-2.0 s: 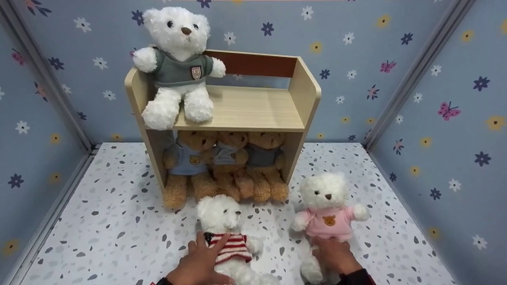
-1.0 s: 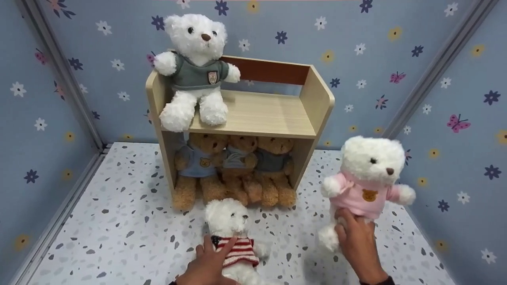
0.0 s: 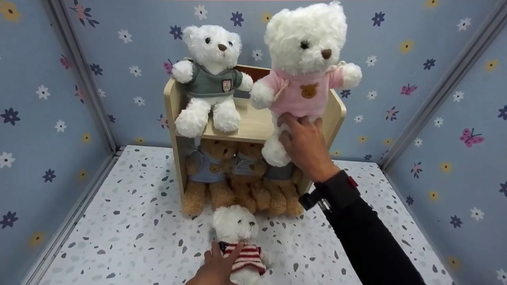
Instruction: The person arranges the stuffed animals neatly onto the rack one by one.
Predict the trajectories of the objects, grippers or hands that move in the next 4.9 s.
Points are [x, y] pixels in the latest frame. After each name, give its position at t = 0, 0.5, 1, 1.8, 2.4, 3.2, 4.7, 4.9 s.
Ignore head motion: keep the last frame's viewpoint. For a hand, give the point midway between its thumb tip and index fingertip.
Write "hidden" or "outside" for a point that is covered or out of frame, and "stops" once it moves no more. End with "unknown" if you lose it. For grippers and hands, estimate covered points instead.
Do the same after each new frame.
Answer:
white teddy bear in pink shirt: [303, 90] [275, 75] [262, 75] [257, 83] stops
right hand: [276, 125] [252, 105] [241, 102] [237, 105] [235, 102] [259, 120] [241, 270] [240, 270]

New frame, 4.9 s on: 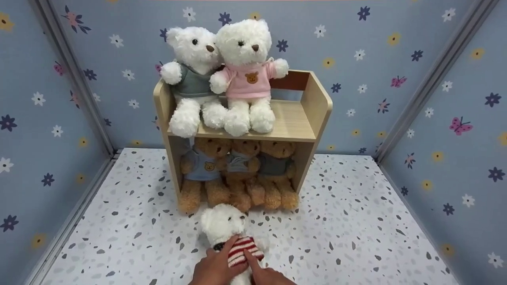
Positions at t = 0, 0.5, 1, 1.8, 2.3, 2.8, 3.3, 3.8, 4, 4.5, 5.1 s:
white teddy bear in red-striped sweater: [238, 250] [239, 250] [240, 251] [248, 242] [291, 166] [311, 75] [300, 67] [300, 75] [297, 77] [294, 82] [296, 83]
left hand: [237, 245] [238, 247] [239, 248] [229, 232] [211, 222] [214, 227] [215, 232] [220, 235] [221, 235] [223, 227] [230, 182]
right hand: [238, 265] [237, 266] [239, 266] [252, 255] [289, 187] [295, 98] [285, 83] [284, 89] [281, 88] [278, 98] [275, 114]

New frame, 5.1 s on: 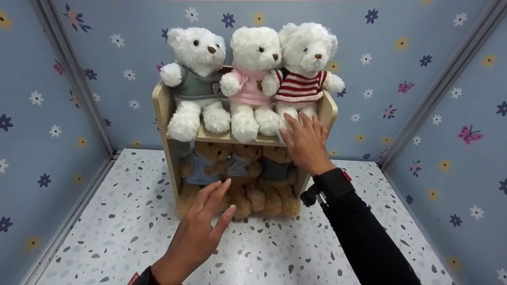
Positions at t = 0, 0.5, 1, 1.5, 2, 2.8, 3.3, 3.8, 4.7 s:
left hand: [229, 190] [264, 152] [269, 120] [257, 100] [247, 94] [200, 99] [194, 101] [207, 155] unknown
right hand: [277, 119] [278, 131] [276, 128] [273, 128] unknown

